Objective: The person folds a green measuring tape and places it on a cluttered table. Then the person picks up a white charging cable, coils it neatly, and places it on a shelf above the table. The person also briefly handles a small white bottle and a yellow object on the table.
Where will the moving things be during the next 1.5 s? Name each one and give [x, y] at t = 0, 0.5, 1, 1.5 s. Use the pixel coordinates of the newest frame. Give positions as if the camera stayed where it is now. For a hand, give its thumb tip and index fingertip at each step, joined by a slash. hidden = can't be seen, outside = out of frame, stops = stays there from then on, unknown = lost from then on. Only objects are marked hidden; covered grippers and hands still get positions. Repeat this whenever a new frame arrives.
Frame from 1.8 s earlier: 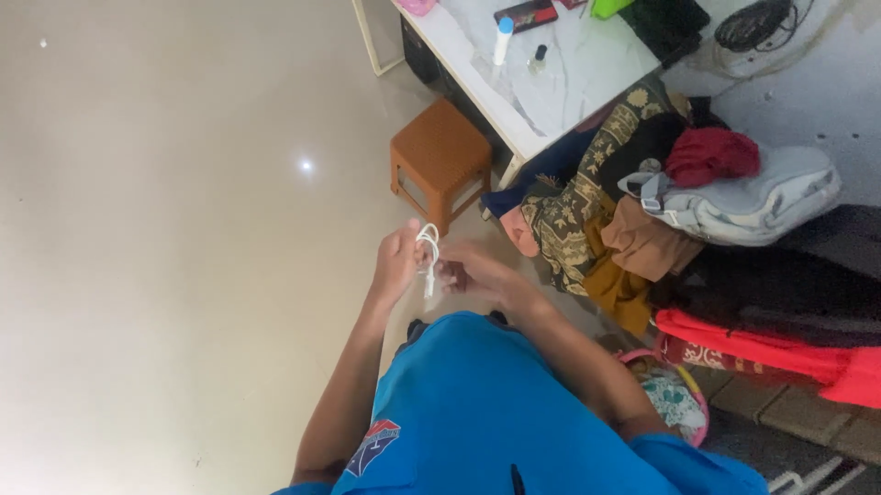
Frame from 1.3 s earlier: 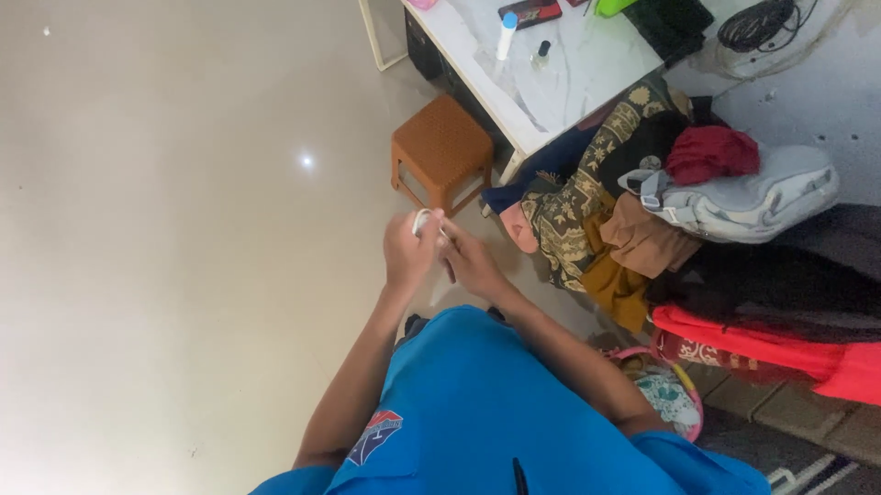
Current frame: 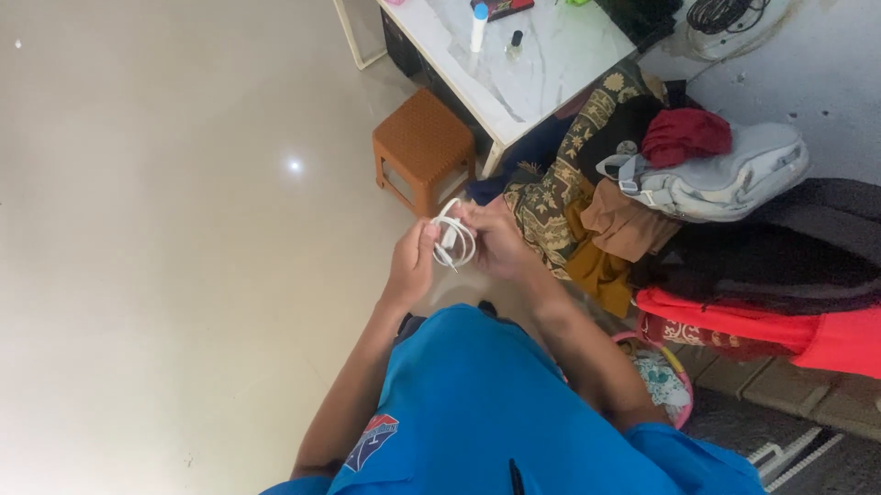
white charging cable: [453, 239] [434, 231] [467, 235] [536, 237]
left hand: [430, 222]/[441, 244] [411, 227]/[416, 230] [449, 231]/[439, 251] [514, 242]/[510, 241]
right hand: [458, 209]/[463, 219] [446, 234]/[438, 229] [485, 240]/[474, 217] [521, 254]/[563, 220]

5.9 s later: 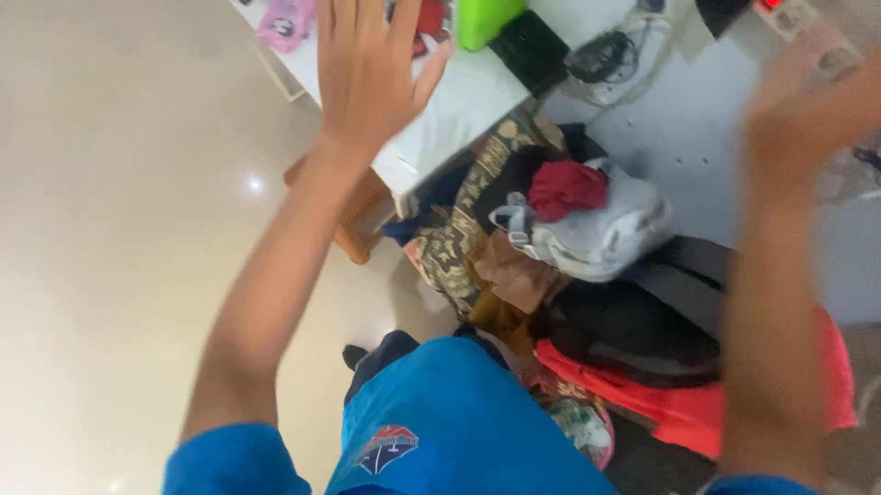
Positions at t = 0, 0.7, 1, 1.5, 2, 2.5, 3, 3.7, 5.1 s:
small white bottle with blue cap: hidden [369, 82] [369, 82] [369, 82] [267, 14] outside outside outside outside
left hand: [432, 54]/outside [237, 253]/[197, 225] [211, 213]/[171, 181] [165, 90]/[131, 53] [153, 31]/[143, 2] outside outside outside outside
right hand: [740, 64]/[822, 39] [291, 202]/[288, 171] [297, 152]/[302, 127] [349, 87]/[368, 68] [255, 22]/outside outside outside outside outside

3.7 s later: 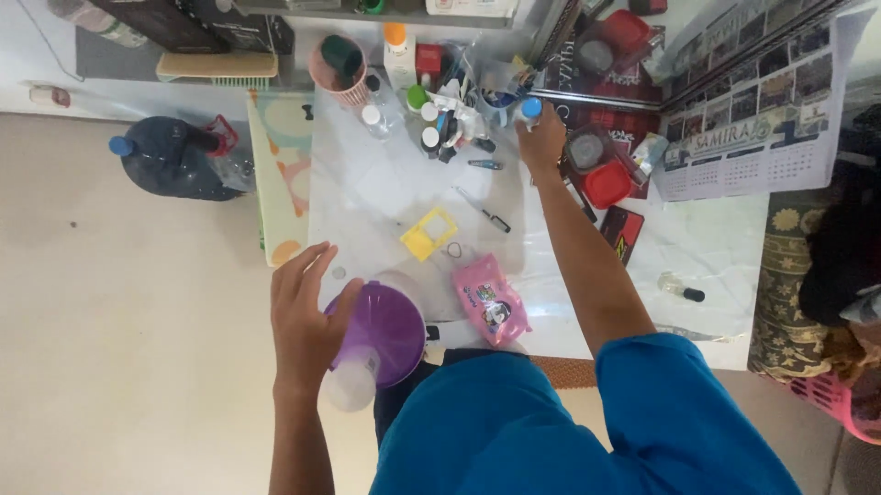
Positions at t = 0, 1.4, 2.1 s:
left hand: [358, 279]/[334, 248] [310, 265]/[291, 239] [335, 247]/[317, 210]
right hand: [519, 124]/[536, 105] [464, 134]/[479, 117] [489, 168]/[511, 162]

